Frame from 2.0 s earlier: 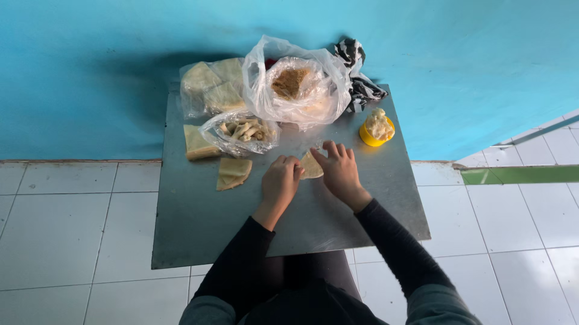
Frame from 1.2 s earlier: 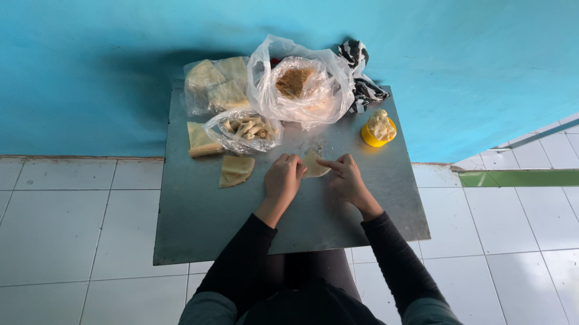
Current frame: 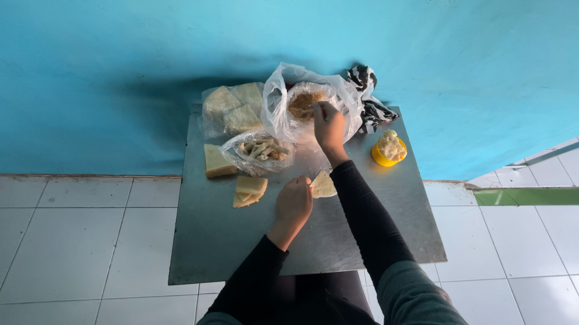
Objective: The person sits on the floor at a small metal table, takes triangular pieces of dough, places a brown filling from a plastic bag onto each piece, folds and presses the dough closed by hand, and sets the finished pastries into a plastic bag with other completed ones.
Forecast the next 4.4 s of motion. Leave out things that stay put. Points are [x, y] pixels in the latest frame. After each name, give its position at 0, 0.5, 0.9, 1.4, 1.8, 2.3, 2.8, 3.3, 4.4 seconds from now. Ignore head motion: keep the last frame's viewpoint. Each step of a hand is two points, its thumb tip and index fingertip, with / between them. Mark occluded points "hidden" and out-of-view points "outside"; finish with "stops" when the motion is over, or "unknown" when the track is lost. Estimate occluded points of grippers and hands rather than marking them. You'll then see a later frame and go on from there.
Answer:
small clear plastic spoon: [311, 107] [319, 110] [340, 175] [331, 188] [338, 190] hidden hidden hidden hidden
left hand: [313, 188]/[308, 183] [312, 189]/[305, 185] [312, 183]/[308, 181] [311, 185]/[306, 180] [311, 184]/[308, 179] [315, 185]/[314, 181] [322, 190]/[317, 187] [326, 198]/[321, 189] [323, 190]/[318, 183]
right hand: [316, 103]/[313, 104] [348, 112]/[340, 110] [367, 173]/[357, 173] [348, 193]/[343, 190] [359, 198]/[354, 195] [330, 133]/[333, 109] [342, 188]/[344, 185] [333, 190]/[334, 178] [323, 184]/[324, 180]

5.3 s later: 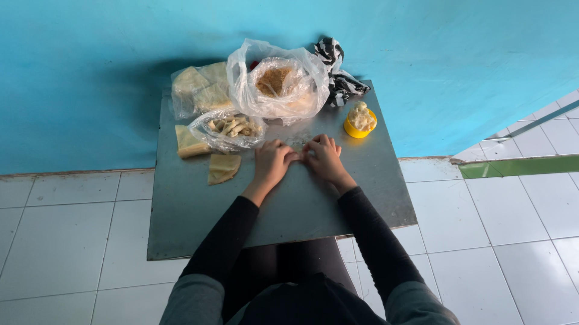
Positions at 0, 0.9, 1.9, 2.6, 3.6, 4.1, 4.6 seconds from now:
triangular dough wrapper: [223, 167] [223, 167] [227, 163] [300, 167] [301, 159] stops
left hand: [299, 154]/[294, 151] [290, 127]/[279, 121] [217, 153]/[217, 152] [300, 162]/[300, 150] [291, 158]/[287, 148] [289, 156]/[282, 150] [286, 162]/[280, 153]
right hand: [300, 156]/[303, 151] [296, 126]/[305, 123] [229, 161]/[222, 147] [308, 157]/[306, 154] [318, 150]/[321, 142] [359, 137]/[361, 128] [313, 160]/[297, 146]

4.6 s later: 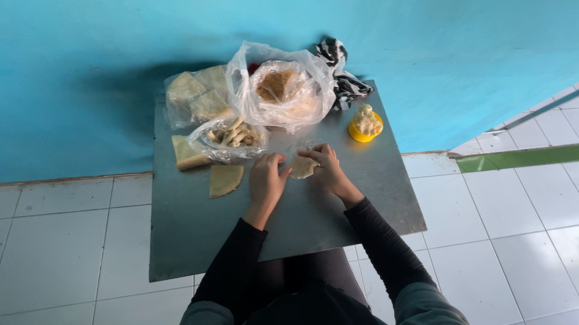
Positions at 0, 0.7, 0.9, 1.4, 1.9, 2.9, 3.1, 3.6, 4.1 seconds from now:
left hand: [289, 169]/[283, 160] [291, 169]/[284, 160] [291, 169]/[284, 160] [291, 169]/[284, 160] [291, 169]/[284, 163] [293, 168]/[287, 167] stops
right hand: [316, 165]/[300, 151] [316, 162]/[296, 150] [317, 169]/[299, 153] [317, 161]/[302, 146] [323, 156]/[310, 145] [287, 80]/[286, 65] [277, 77]/[277, 58] [281, 86]/[276, 65] [302, 77]/[309, 60]

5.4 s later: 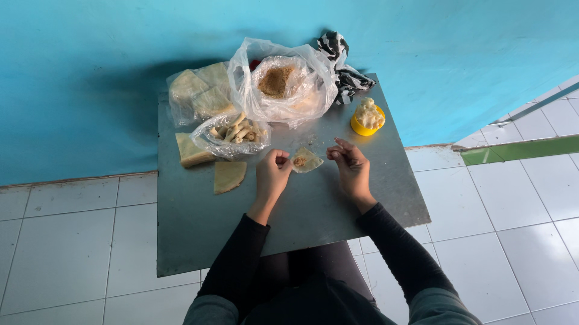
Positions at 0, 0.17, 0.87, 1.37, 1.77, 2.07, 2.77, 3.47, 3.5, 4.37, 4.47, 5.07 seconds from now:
triangular dough wrapper: [306, 162] [306, 161] [307, 161] [309, 161] [309, 158] [306, 157] [303, 154] [302, 152] [303, 153] [300, 153] [300, 153] [302, 142]
left hand: [290, 160]/[286, 155] [291, 160]/[287, 155] [285, 158]/[291, 154] [300, 163]/[296, 157] [304, 164]/[299, 157] [304, 164]/[299, 158] [301, 159]/[297, 159] [302, 162]/[299, 158] [303, 160]/[300, 157] [295, 150]/[291, 149] [298, 146]/[294, 146] [298, 125]/[290, 120]
right hand: [335, 154]/[335, 141] [336, 154]/[335, 142] [363, 132]/[368, 120] [328, 131]/[333, 103] [323, 162]/[324, 139] [314, 165]/[313, 144] [305, 170]/[306, 142] [306, 159]/[306, 141] [306, 159]/[307, 141] [304, 148]/[312, 128] [303, 149]/[311, 128] [319, 125]/[334, 112]

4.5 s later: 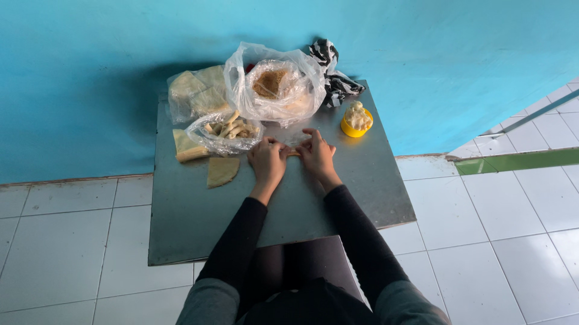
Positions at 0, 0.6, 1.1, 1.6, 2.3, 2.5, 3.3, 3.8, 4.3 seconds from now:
triangular dough wrapper: [223, 171] [223, 171] [220, 173] [218, 176] [220, 160] [256, 144] [298, 159] stops
left hand: [290, 146]/[286, 146] [291, 125]/[283, 121] [247, 130]/[245, 125] [218, 192]/[205, 184] [220, 185]/[210, 185] [219, 185]/[208, 184] [292, 168]/[289, 156] [292, 177]/[293, 168] [291, 176]/[294, 168]
right hand: [296, 149]/[303, 129] [311, 126]/[325, 115] [305, 142]/[312, 127] [228, 180]/[214, 165] [226, 149]/[219, 137] [263, 127]/[261, 111] [309, 152]/[299, 139] [308, 162]/[291, 146] [308, 154]/[290, 140]

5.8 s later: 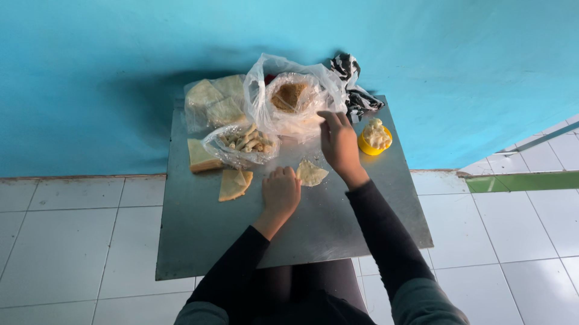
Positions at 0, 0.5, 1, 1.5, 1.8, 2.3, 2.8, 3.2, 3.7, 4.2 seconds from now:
small clear plastic spoon: hidden hidden [298, 98] [323, 162] [316, 173] [330, 177] hidden hidden hidden hidden
left hand: [300, 179]/[290, 174] [301, 173]/[296, 168] [298, 174]/[294, 168] [296, 173]/[292, 168] [296, 172]/[292, 168] [295, 170]/[292, 167] [302, 176]/[299, 172] stops
right hand: [323, 126]/[320, 116] [289, 99]/[289, 93] [317, 92]/[309, 93] [348, 159]/[339, 160] [338, 171]/[330, 171] [349, 181]/[344, 182] [305, 121]/[312, 97] [325, 178]/[327, 174] [316, 179]/[315, 167] [309, 180]/[306, 172]

